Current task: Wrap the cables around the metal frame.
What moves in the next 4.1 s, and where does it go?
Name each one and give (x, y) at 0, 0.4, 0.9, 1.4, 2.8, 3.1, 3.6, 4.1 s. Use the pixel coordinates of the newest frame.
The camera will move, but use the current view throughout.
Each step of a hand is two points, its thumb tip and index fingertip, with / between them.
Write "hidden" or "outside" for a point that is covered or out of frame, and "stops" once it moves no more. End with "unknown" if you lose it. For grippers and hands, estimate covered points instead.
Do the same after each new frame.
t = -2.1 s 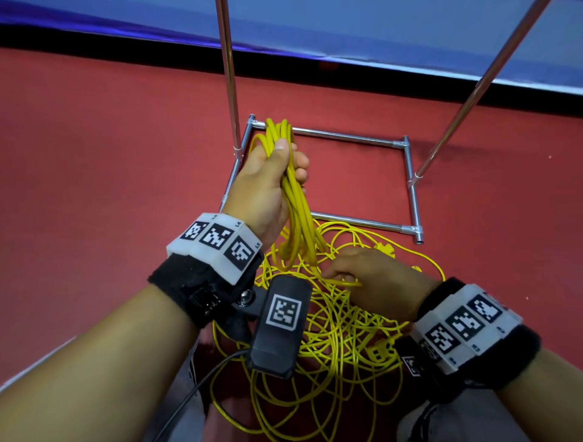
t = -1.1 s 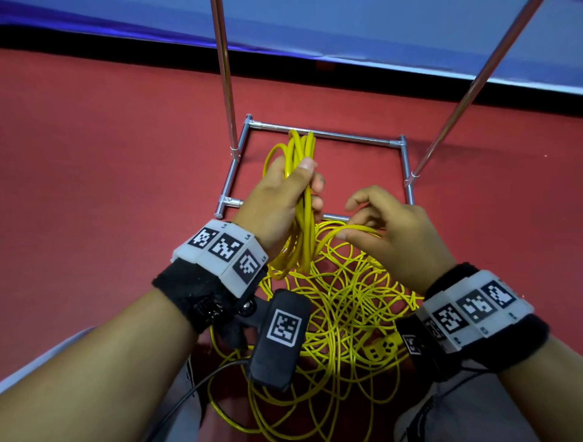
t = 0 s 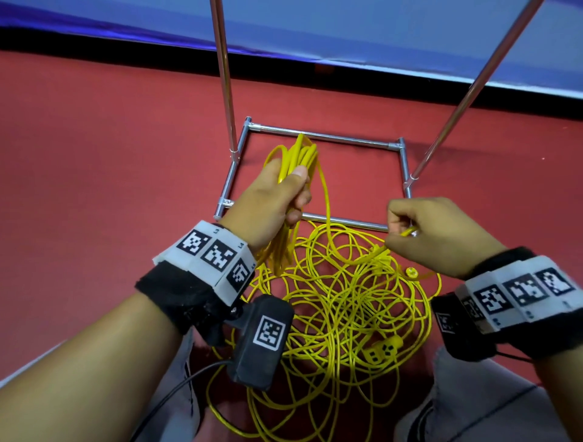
yellow extension cable: (289, 214) (319, 239) (310, 230) (315, 233) (303, 239) (311, 248) (307, 230) (308, 223)
left hand: (307, 164)/(306, 180) (330, 203)/(335, 201) (324, 187)/(328, 200) (335, 193)/(342, 204) (327, 202)/(335, 216) (330, 218)/(340, 230) (330, 186)/(341, 203) (324, 173)/(338, 189)
right hand: (388, 239)/(398, 238) (348, 229)/(358, 214) (361, 204)/(355, 204) (358, 212)/(351, 208) (363, 202)/(358, 204) (364, 197)/(371, 189) (364, 225)/(358, 221) (357, 241)/(353, 237)

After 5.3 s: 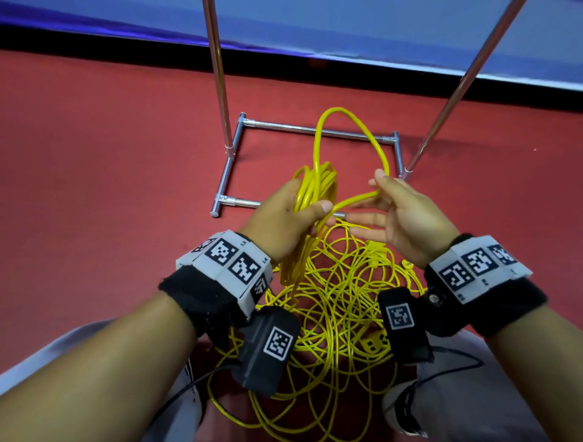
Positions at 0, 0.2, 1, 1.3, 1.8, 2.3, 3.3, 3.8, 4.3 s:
yellow extension cable: (309, 223) (302, 223) (291, 205) (289, 198) (285, 193) (302, 206) (303, 216) (296, 216) (308, 231)
left hand: (333, 201)/(322, 201) (321, 186)/(317, 193) (295, 163)/(299, 167) (287, 150)/(295, 161) (282, 139)/(283, 149) (312, 159)/(316, 163) (322, 176)/(328, 180) (314, 176)/(320, 182) (340, 188)/(340, 199)
right hand: (372, 170)/(364, 180) (329, 221)/(319, 220) (358, 212)/(345, 201) (373, 223)/(376, 215) (348, 269)/(319, 262) (318, 245)/(333, 214) (350, 198)/(355, 188) (364, 182)/(359, 180) (363, 174)/(355, 170)

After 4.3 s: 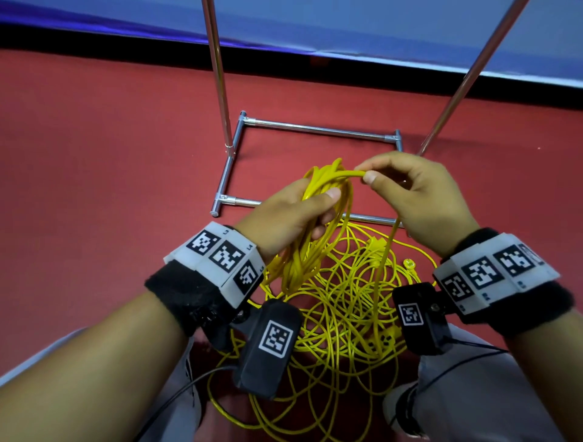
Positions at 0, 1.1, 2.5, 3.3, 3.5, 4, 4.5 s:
yellow extension cable: (307, 232) (306, 225) (306, 221) (303, 201) (298, 199) (306, 204) (299, 205)
left hand: (340, 188)/(339, 200) (324, 169)/(337, 197) (325, 177)/(338, 196) (309, 150)/(326, 159) (301, 147)/(319, 158) (313, 149)/(335, 168) (305, 135)/(327, 174)
right hand: (363, 174)/(355, 170) (362, 166)/(355, 162) (372, 155)/(371, 152) (347, 236)/(339, 230) (344, 235)/(344, 234) (342, 226)/(331, 229) (342, 226)/(339, 231)

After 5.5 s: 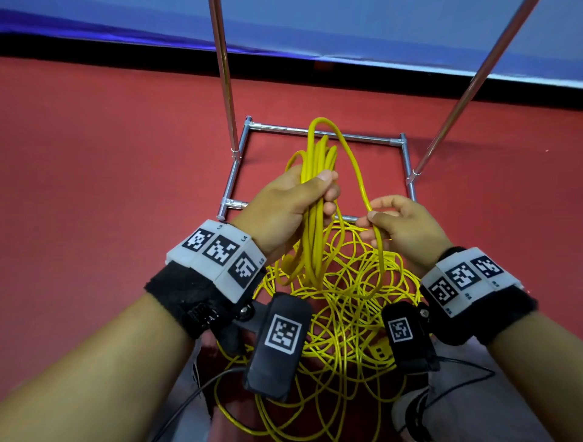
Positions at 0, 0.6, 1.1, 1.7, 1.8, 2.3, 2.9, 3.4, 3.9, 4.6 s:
yellow extension cable: (314, 214) (305, 200) (298, 199) (312, 200) (310, 200) (305, 201) (310, 219) (287, 202) (294, 201) (316, 217)
left hand: (337, 174)/(340, 178) (316, 141)/(331, 156) (311, 144)/(324, 154) (332, 165)/(338, 164) (325, 155)/(337, 161) (316, 151)/(324, 161) (327, 185)/(325, 195) (295, 157)/(297, 168) (299, 155)/(309, 165) (323, 169)/(332, 178)
right hand: (369, 213)/(367, 208) (354, 231)/(346, 238) (384, 250)/(376, 258) (329, 236)/(341, 248) (326, 252)/(341, 254) (353, 245)/(357, 261) (339, 210)/(336, 191) (380, 203)/(381, 189) (391, 220)/(371, 219) (338, 243)/(365, 220)

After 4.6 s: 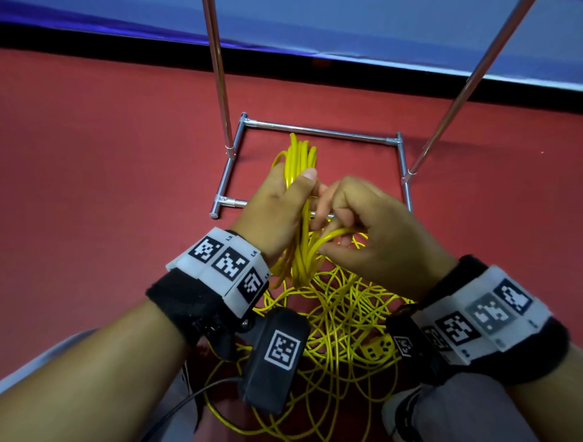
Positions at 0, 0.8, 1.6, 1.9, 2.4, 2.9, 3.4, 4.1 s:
yellow extension cable: (302, 217) (299, 217) (296, 218) (294, 215) (290, 211) (299, 212) (305, 217) (300, 223)
left hand: (312, 168)/(320, 177) (312, 164)/(326, 174) (312, 164)/(324, 178) (308, 169)/(319, 179) (301, 160)/(312, 170) (310, 165)/(322, 179) (317, 170)/(327, 181) (318, 181)/(325, 195)
right hand: (325, 243)/(351, 221) (339, 223)/(361, 215) (353, 190)/(350, 198) (370, 184)/(363, 191) (361, 212)/(359, 220) (339, 218)/(354, 195) (340, 209)/(359, 189) (342, 197)/(349, 195)

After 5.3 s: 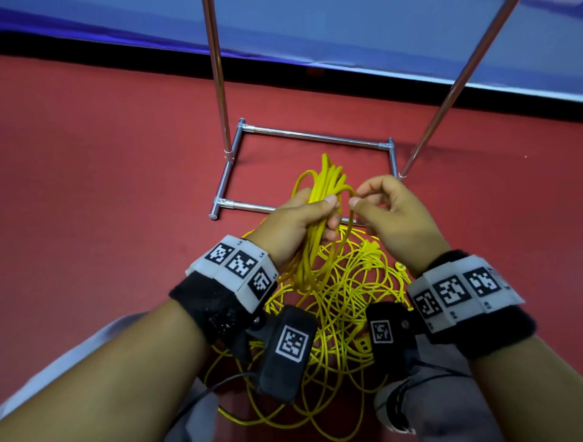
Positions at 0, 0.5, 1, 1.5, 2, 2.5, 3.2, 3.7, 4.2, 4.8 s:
yellow extension cable: (314, 228) (312, 252) (298, 239) (297, 239) (293, 227) (294, 225) (291, 223) (281, 222) (278, 208) (290, 213)
left hand: (333, 199)/(340, 204) (335, 233)/(341, 224) (329, 205)/(327, 214) (325, 208)/(329, 212) (324, 201)/(321, 198) (317, 222)/(312, 216) (306, 199)/(304, 193) (296, 198)/(293, 191) (292, 193)/(291, 186) (307, 193)/(306, 185)
right hand: (349, 199)/(355, 194) (357, 222)/(348, 220) (350, 209)/(349, 204) (358, 196)/(359, 203) (347, 244)/(346, 251) (354, 200)/(346, 201) (296, 273)/(295, 265) (295, 249)/(292, 248) (370, 217)/(373, 219) (319, 256)/(302, 249)

